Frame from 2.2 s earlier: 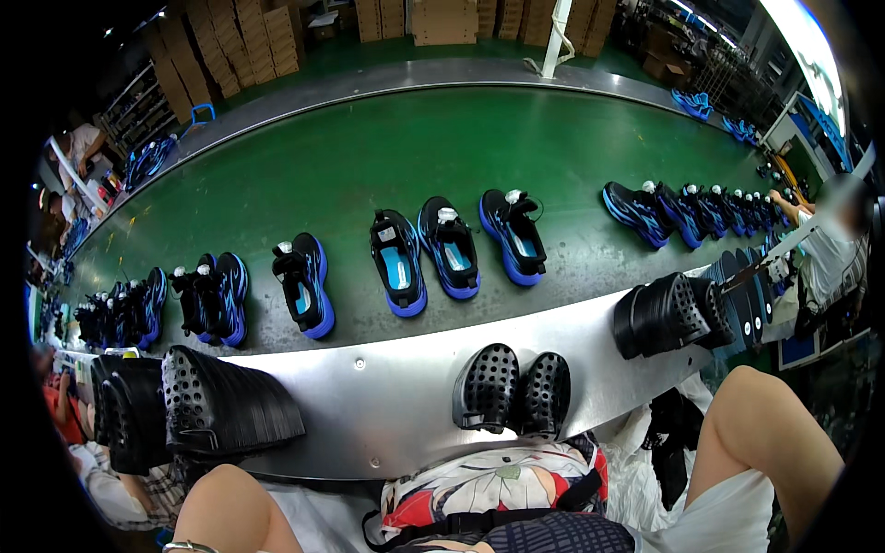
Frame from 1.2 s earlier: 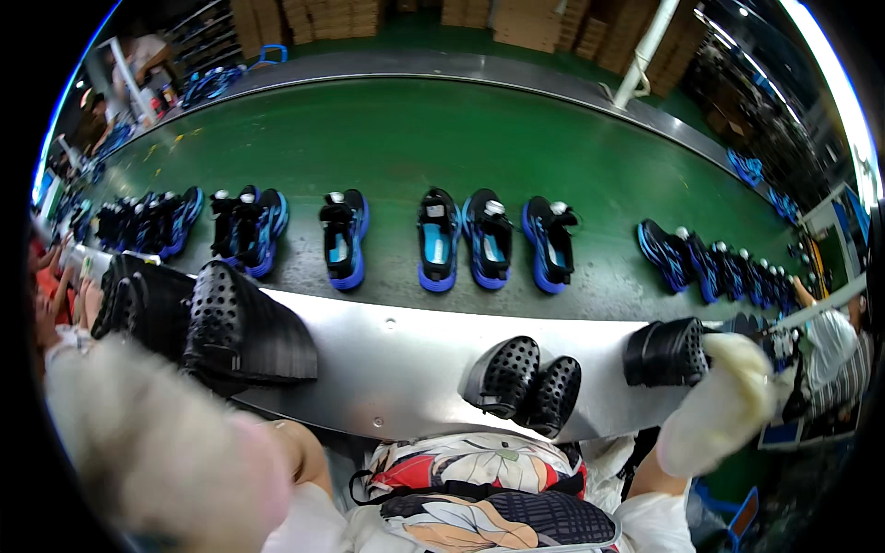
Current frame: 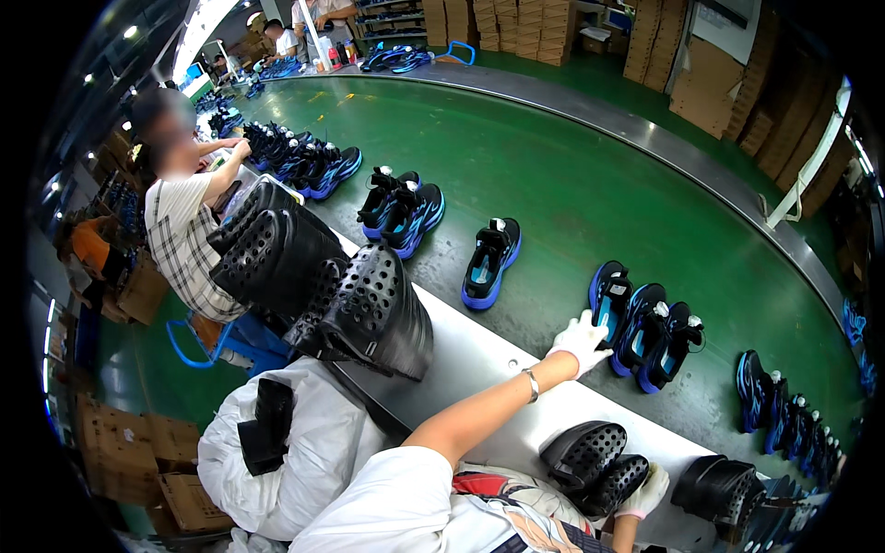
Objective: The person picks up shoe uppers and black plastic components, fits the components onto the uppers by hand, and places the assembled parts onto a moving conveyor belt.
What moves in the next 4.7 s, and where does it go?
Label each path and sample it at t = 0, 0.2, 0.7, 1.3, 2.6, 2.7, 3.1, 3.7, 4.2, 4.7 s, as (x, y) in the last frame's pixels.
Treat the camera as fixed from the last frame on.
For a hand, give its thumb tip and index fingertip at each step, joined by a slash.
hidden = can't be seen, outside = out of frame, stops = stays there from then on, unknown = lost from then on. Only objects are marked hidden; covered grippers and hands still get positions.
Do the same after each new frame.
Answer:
black and blue sneaker with tongue label: (608, 301) (610, 304) (591, 304) stops
black and blue sneaker: (491, 263) (491, 263) (491, 263) (485, 250) (550, 284) (541, 282) stops
left hand: (608, 354)/(600, 338) (613, 364)/(608, 338) (578, 375)/(586, 346) (487, 274)/(473, 270) (572, 324)/(563, 316) (574, 312)/(564, 289) (148, 495)/(59, 357) (500, 345)/(480, 259) (564, 333)/(557, 307) (576, 327)/(576, 307)
right hand: (639, 468)/(645, 469) (644, 469)/(647, 470) (655, 490)/(660, 480) (592, 508)/(617, 488) (605, 503)/(632, 477) (603, 506)/(631, 480) (614, 505)/(635, 483) (614, 505)/(636, 483) (614, 509)/(637, 487) (612, 513)/(633, 490)

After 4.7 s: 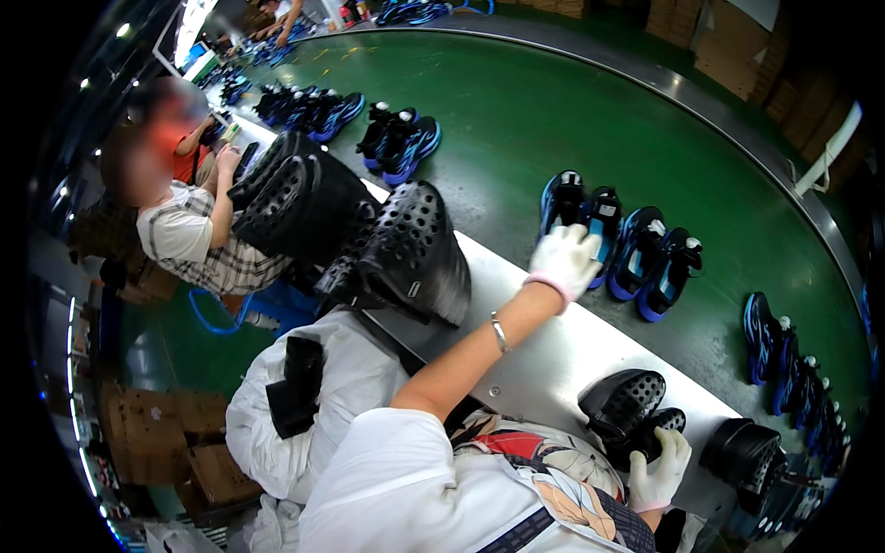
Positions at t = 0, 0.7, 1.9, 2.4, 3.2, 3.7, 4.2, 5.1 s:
black and blue sneaker with tongue label: (600, 232) (596, 230) (646, 265) (640, 264) (637, 259) (640, 255) (612, 254) (612, 254)
black perforated plastic shoe insert: (658, 430) (658, 430) (658, 430) (658, 430) (658, 430) (670, 431) (685, 421) (650, 372)
left hand: (596, 263)/(594, 242) (604, 273)/(590, 270) (645, 309)/(641, 308) (643, 309)/(636, 306) (629, 301)/(620, 291) (634, 299)/(625, 291) (642, 312)/(637, 279) (661, 385)/(666, 367)
right hand: (638, 459)/(659, 435) (633, 457)/(658, 433) (650, 464)/(668, 440) (649, 465)/(667, 445) (632, 460)/(656, 448) (644, 463)/(667, 453) (677, 451)/(707, 424) (651, 431)/(671, 394)

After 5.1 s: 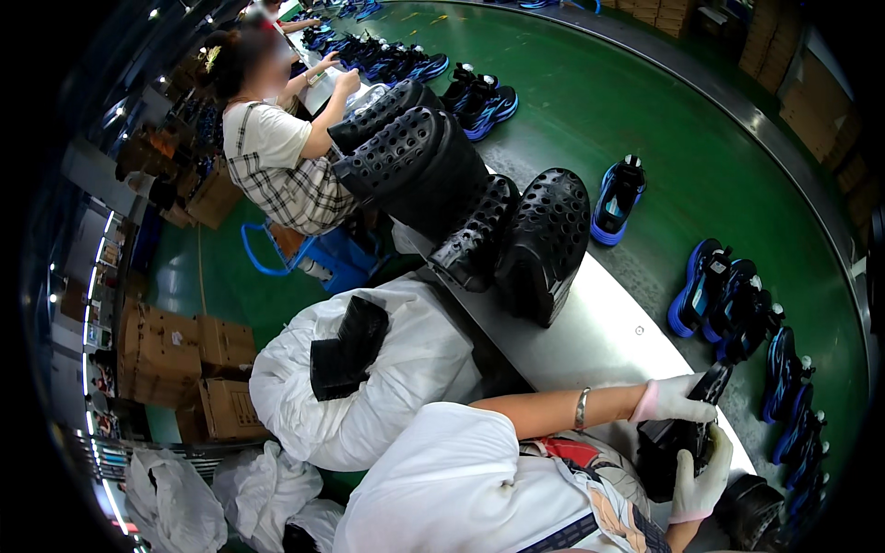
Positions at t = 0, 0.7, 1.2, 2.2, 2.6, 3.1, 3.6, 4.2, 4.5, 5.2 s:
black perforated plastic shoe insert: (704, 404) (711, 404) (716, 397) (728, 376) (740, 395) (731, 420) (725, 427) (715, 432) stops
left hand: (711, 418)/(716, 402) (712, 418)/(722, 384) (718, 391)/(718, 362) (701, 341)/(696, 331) (714, 338)/(717, 298) (708, 358)/(714, 324) (741, 320)/(747, 268) (610, 533)/(767, 257) (610, 516)/(698, 345) (702, 417)/(749, 186)
right hand: (688, 459)/(714, 428) (698, 452)/(717, 437) (712, 435)/(721, 432) (730, 408)/(741, 409) (739, 429)/(745, 422) (727, 457)/(729, 458) (714, 461)/(721, 465) (708, 466)/(715, 468) stops

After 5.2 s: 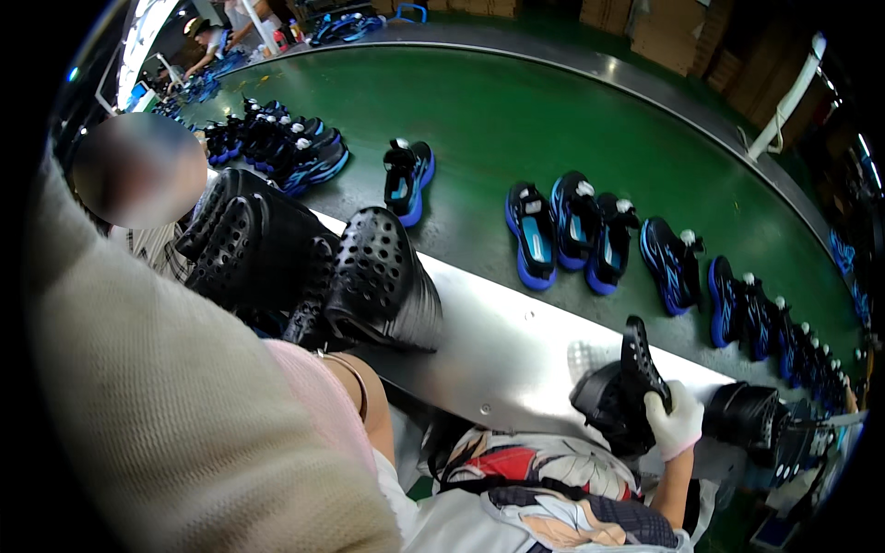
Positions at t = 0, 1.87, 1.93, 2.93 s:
black and blue sneaker with tongue label: (532, 235) (599, 244) (600, 245) (592, 246)
black perforated plastic shoe insert: (640, 362) (617, 265) (614, 263) hidden
left hand: (181, 271)/(144, 180) (606, 301)/(606, 286) (605, 301)/(606, 287) (607, 303)/(595, 295)
right hand: (653, 394)/(662, 391) (631, 258)/(651, 274) (622, 257)/(642, 269) (607, 270)/(605, 264)

